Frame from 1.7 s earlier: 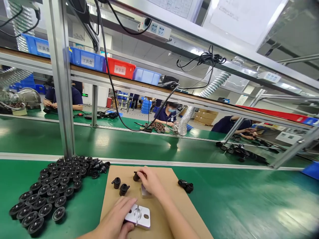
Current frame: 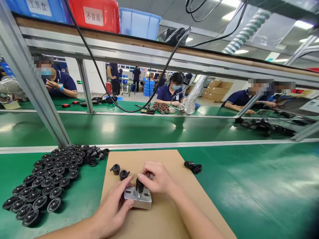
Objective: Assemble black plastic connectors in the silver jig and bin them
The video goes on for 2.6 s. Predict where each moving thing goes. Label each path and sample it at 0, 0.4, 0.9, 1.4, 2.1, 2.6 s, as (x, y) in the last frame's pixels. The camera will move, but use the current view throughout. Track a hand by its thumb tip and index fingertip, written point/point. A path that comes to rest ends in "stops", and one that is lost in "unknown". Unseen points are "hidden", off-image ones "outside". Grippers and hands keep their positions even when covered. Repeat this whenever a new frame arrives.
small silver metal block: hidden hidden hidden (147, 173) (148, 172) (150, 166)
right hand: (140, 174)/(144, 180) (137, 180)/(142, 184) (143, 193)/(132, 182) (145, 182)/(140, 169) (152, 181)/(145, 168) (152, 174)/(147, 163)

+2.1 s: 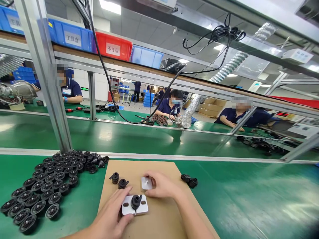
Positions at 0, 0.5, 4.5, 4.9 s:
small silver metal block: (147, 183) (148, 177) (135, 199) (136, 205)
silver slotted jig: (135, 205) (134, 203) (128, 207) (134, 211)
left hand: (127, 214)/(130, 188) (127, 212)/(131, 187) (132, 218)/(128, 176) (128, 226)/(126, 178)
right hand: (149, 193)/(143, 178) (150, 185)/(146, 173) (134, 217)/(143, 200) (139, 206)/(135, 198)

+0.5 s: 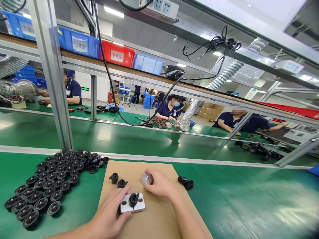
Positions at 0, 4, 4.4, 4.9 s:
small silver metal block: (147, 178) (134, 201) (134, 207) (131, 209)
silver slotted jig: (133, 203) (127, 207) (132, 211) (127, 216)
left hand: (125, 211)/(129, 188) (130, 217)/(127, 177) (127, 225)/(125, 179) (130, 230)/(124, 177)
right hand: (148, 186)/(144, 175) (132, 216)/(141, 201) (137, 206)/(134, 198) (131, 224)/(132, 201)

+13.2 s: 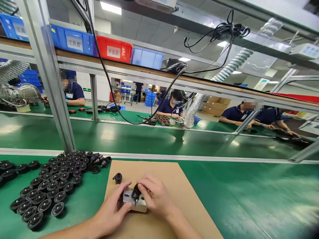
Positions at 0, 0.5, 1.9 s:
black plastic connector: (136, 193) (135, 192) (137, 199)
left hand: (128, 203)/(130, 183) (129, 198)/(130, 182) (129, 211)/(132, 187)
right hand: (140, 185)/(136, 187) (139, 188)/(133, 185) (149, 196)/(141, 175)

